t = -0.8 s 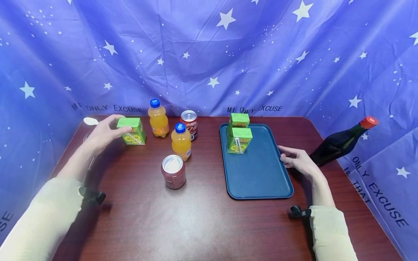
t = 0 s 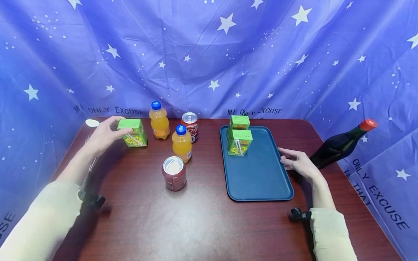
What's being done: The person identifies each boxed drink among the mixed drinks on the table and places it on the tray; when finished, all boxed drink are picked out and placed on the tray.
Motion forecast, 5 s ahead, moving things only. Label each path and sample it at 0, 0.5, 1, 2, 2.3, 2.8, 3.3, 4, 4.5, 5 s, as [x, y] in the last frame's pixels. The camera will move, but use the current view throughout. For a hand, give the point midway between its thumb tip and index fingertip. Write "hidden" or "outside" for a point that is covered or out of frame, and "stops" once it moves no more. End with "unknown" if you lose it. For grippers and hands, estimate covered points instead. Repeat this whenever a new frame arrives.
green juice box: [133, 133] [131, 127] [130, 119] [146, 118] [158, 121] [191, 125] [222, 136] [238, 146] [240, 151] [242, 155]
left hand: [131, 126] [129, 120] [126, 112] [140, 112] [153, 116] [188, 121] [224, 132] [241, 139] [244, 143] [247, 148]

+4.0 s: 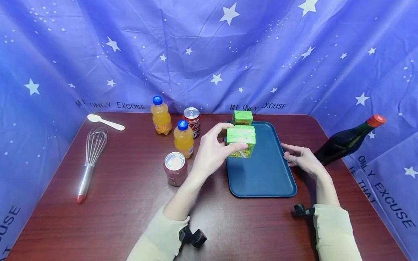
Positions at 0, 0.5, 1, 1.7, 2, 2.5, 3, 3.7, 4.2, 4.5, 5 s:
green juice box: [241, 143] [243, 148] [245, 152] [246, 154] stops
left hand: [244, 135] [247, 140] [250, 144] [251, 149] stops

